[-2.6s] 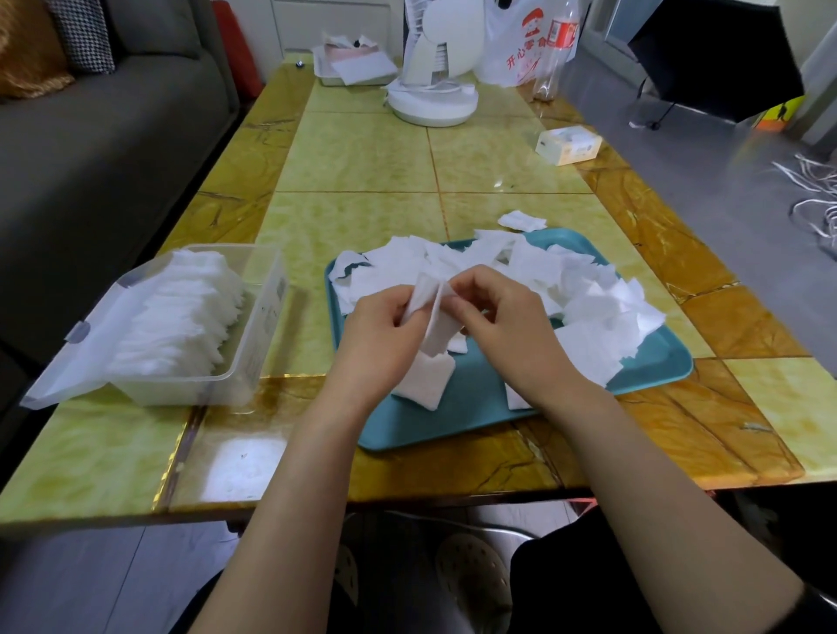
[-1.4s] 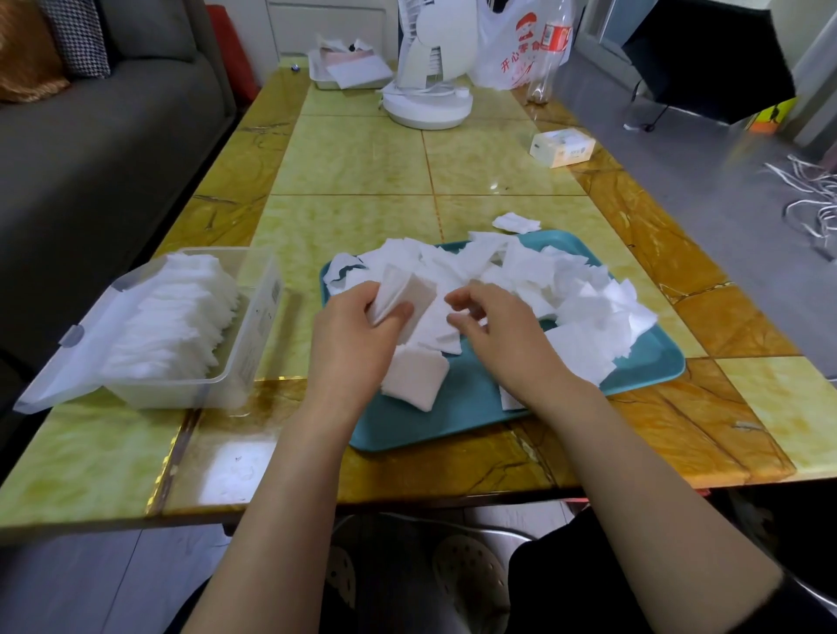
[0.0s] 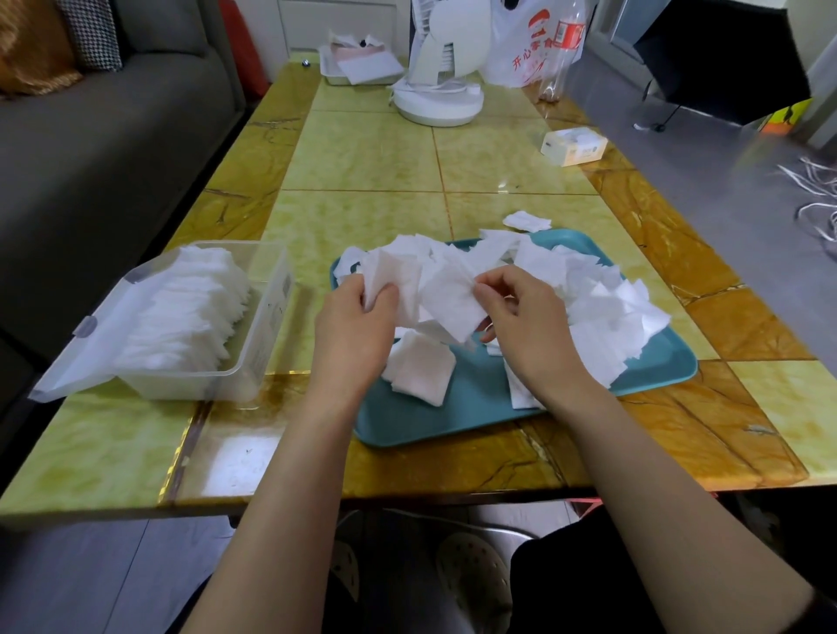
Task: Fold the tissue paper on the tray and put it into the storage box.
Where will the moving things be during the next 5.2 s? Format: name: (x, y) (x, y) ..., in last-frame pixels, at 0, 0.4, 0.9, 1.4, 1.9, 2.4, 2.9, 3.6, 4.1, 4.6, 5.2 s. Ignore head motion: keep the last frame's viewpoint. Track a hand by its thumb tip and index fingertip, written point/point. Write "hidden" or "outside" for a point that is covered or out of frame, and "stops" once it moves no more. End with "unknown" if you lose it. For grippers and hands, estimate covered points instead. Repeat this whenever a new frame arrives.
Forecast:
stack of white tissue squares: (391, 285) (417, 285) (429, 295) (437, 294) (446, 292) (403, 289) (386, 289) (430, 314) (440, 322) (391, 285) (387, 285)
white tissue square: hidden (439, 357) (439, 357) (439, 357) (439, 357) (439, 357) (442, 318) (449, 312) (448, 327) hidden hidden
left hand: (384, 282)/(386, 302) (414, 280)/(432, 275) (426, 298)/(448, 301) (425, 281)/(444, 298) (441, 295)/(439, 314) (391, 279)/(382, 316) (375, 274)/(373, 307) (435, 301)/(417, 325) (437, 303)/(426, 337) (377, 277)/(363, 301) (373, 276)/(357, 304)
right hand: (477, 282)/(470, 288) (491, 281)/(486, 285) (458, 295)/(451, 302) (452, 274)/(445, 276) (457, 271)/(469, 292) (427, 321)/(431, 304) (444, 314)/(457, 332) (438, 303)/(443, 302) (441, 301)/(448, 302) (414, 380)/(421, 331) (419, 378)/(415, 322)

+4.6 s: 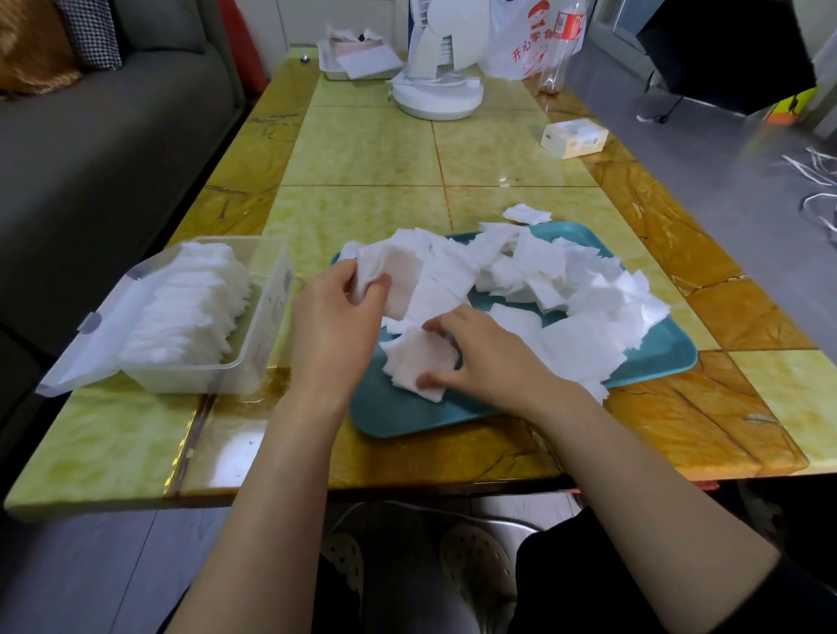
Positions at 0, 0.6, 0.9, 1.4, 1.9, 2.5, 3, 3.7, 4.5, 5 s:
stack of white tissue squares: (390, 277) (386, 277) (380, 279) (421, 302) (436, 305) (353, 305) (240, 276) (196, 347) (214, 355) (214, 355)
white tissue square: (418, 359) (420, 355) (427, 333) (444, 311) (444, 303) hidden hidden hidden hidden hidden
left hand: (376, 269)/(362, 294) (372, 268)/(356, 297) (368, 271)/(356, 292) (422, 310)/(412, 326) (446, 314)/(422, 330) (348, 316)/(354, 305) (201, 352)/(182, 310) (190, 357)/(174, 326) (182, 344)/(176, 315) (378, 372)/(371, 344)
right hand: (415, 372)/(421, 323) (419, 370)/(415, 314) (429, 332)/(434, 325) (432, 313)/(440, 299) (438, 310)/(450, 284) (345, 326)/(351, 306) (245, 287)/(262, 263) (215, 345)/(225, 338) (303, 285)/(303, 285) (403, 378)/(395, 325)

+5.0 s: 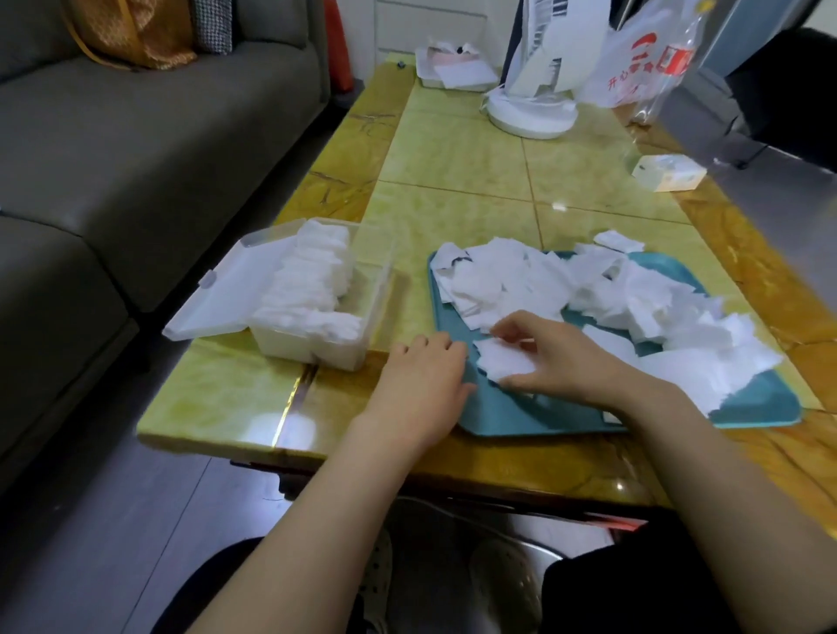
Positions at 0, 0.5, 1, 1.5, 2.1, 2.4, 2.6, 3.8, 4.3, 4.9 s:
white tissue square: (504, 359) (509, 364) (515, 342) (521, 319) (531, 338) (544, 331) (549, 336) (542, 334) (530, 309) (548, 310)
left hand: (476, 371)/(466, 343) (493, 338)/(481, 341) (498, 306)/(503, 315) (500, 297)/(507, 305) (498, 295)/(507, 301) (511, 312)/(527, 317) (552, 310)/(535, 325) (530, 302)/(541, 317) (485, 279)/(503, 298) (519, 288)/(533, 307)
right hand: (493, 381)/(489, 329) (497, 373)/(491, 344) (495, 357)/(511, 338) (524, 315)/(546, 345) (533, 322)/(536, 319) (545, 309)/(561, 275) (543, 310)/(549, 294) (543, 307)/(549, 292) (549, 295)/(561, 298) (561, 280)/(565, 287)

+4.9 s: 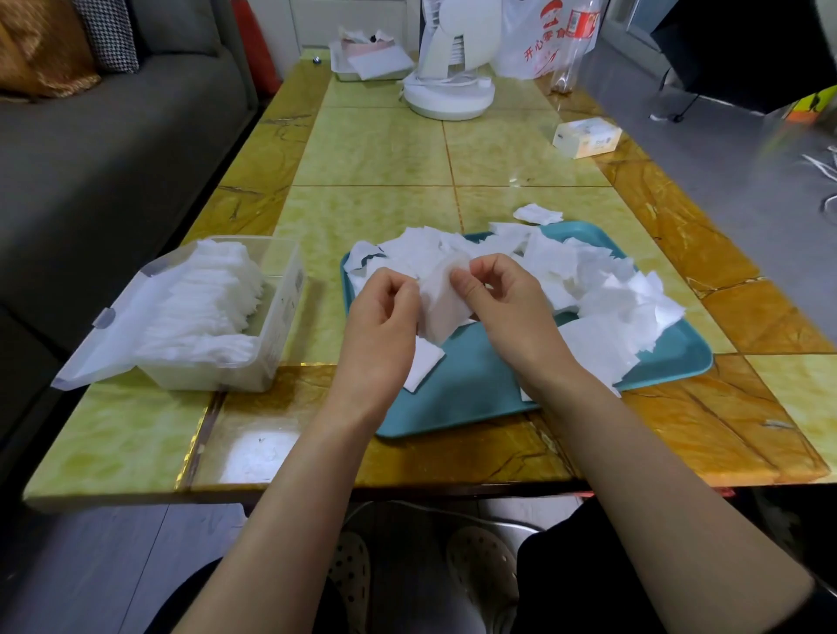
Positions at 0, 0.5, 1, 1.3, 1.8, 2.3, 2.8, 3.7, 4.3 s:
white tissue square: (441, 301) (448, 324) (397, 301) (367, 290) (349, 291) (397, 311) (413, 316) (374, 337) (245, 284)
white tissue square: (422, 362) (422, 362) (422, 362) (398, 362) (407, 324) (399, 319) (404, 319) hidden hidden
left hand: (407, 283)/(418, 301) (455, 302)/(443, 293) (395, 292)/(396, 310) (356, 282)/(350, 302) (337, 282)/(336, 298) (386, 294)/(402, 311) (404, 282)/(411, 326) (295, 302)/(304, 287) (246, 348)/(235, 324)
right hand: (449, 268)/(456, 275) (445, 294)/(452, 286) (436, 296)/(429, 294) (402, 356)/(419, 330) (408, 335)/(422, 323) (410, 313)/(412, 309) (410, 315)/(424, 301) (369, 339)/(384, 335) (249, 289)/(238, 279)

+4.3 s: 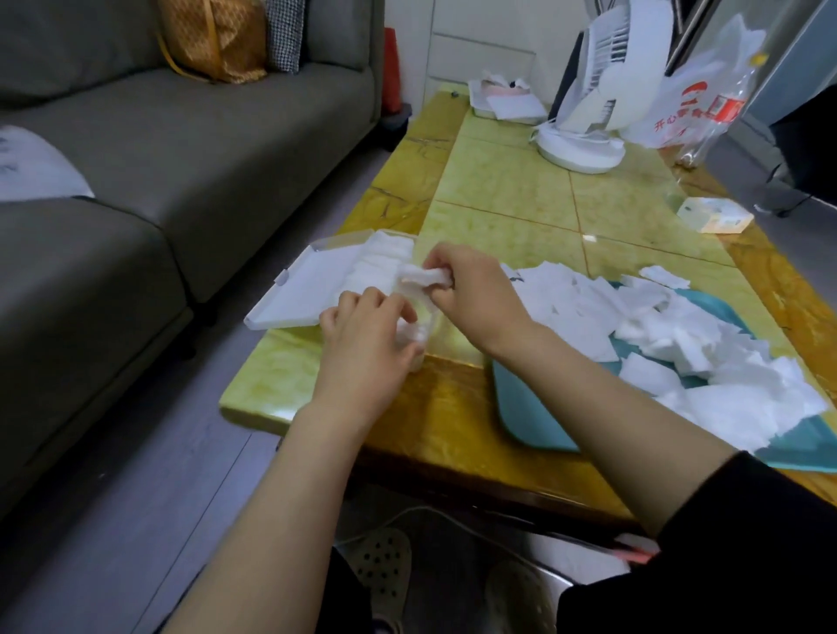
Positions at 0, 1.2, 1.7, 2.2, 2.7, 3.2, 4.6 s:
white tissue square: (424, 277) hidden (409, 313) stops
white tissue square: hidden hidden hidden (594, 337) (575, 320) (545, 311) (548, 307)
left hand: (421, 331)/(414, 309) (413, 309)/(419, 303) (536, 379)/(539, 351) (560, 334)/(541, 325) (571, 305)/(560, 322) (545, 293)/(540, 305) (536, 308)/(531, 325)
right hand: (431, 282)/(425, 271) (469, 295)/(447, 289) (553, 361)/(567, 330) (609, 325)/(609, 332) (580, 365)/(583, 339) (601, 349)/(597, 349) (618, 332)/(620, 298)

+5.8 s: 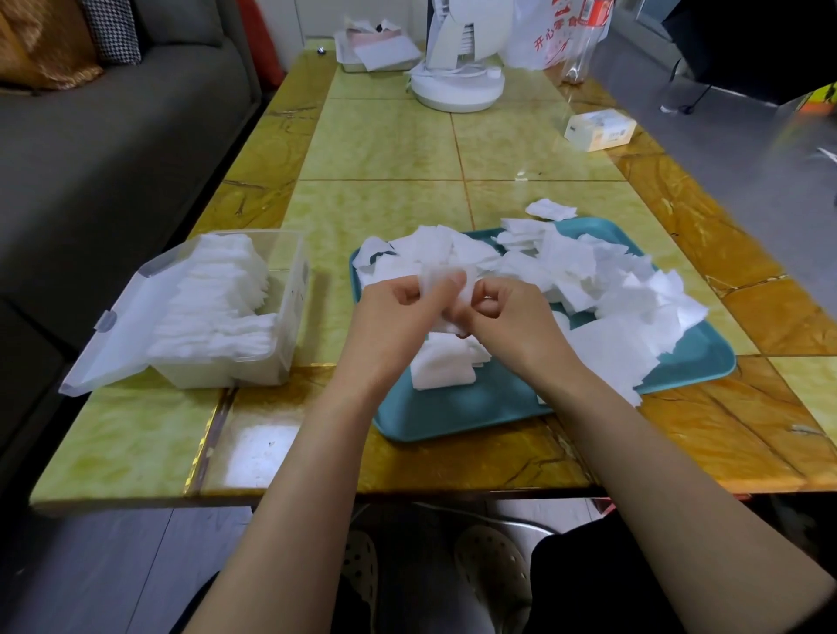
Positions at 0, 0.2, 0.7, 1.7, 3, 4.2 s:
white tissue square: (442, 290) (435, 294) (405, 285) (432, 296) (436, 293) (403, 279)
white tissue square: (442, 363) (442, 363) (448, 358) (445, 297) (446, 293) hidden
left hand: (457, 273)/(443, 320) (426, 280)/(413, 320) (396, 270)/(383, 312) (430, 247)/(455, 299) (440, 287)/(435, 306) (394, 268)/(385, 296)
right hand: (441, 300)/(468, 323) (423, 346)/(448, 325) (421, 380)/(462, 360) (451, 277)/(466, 287) (450, 281)/(441, 277) (447, 348)/(451, 320)

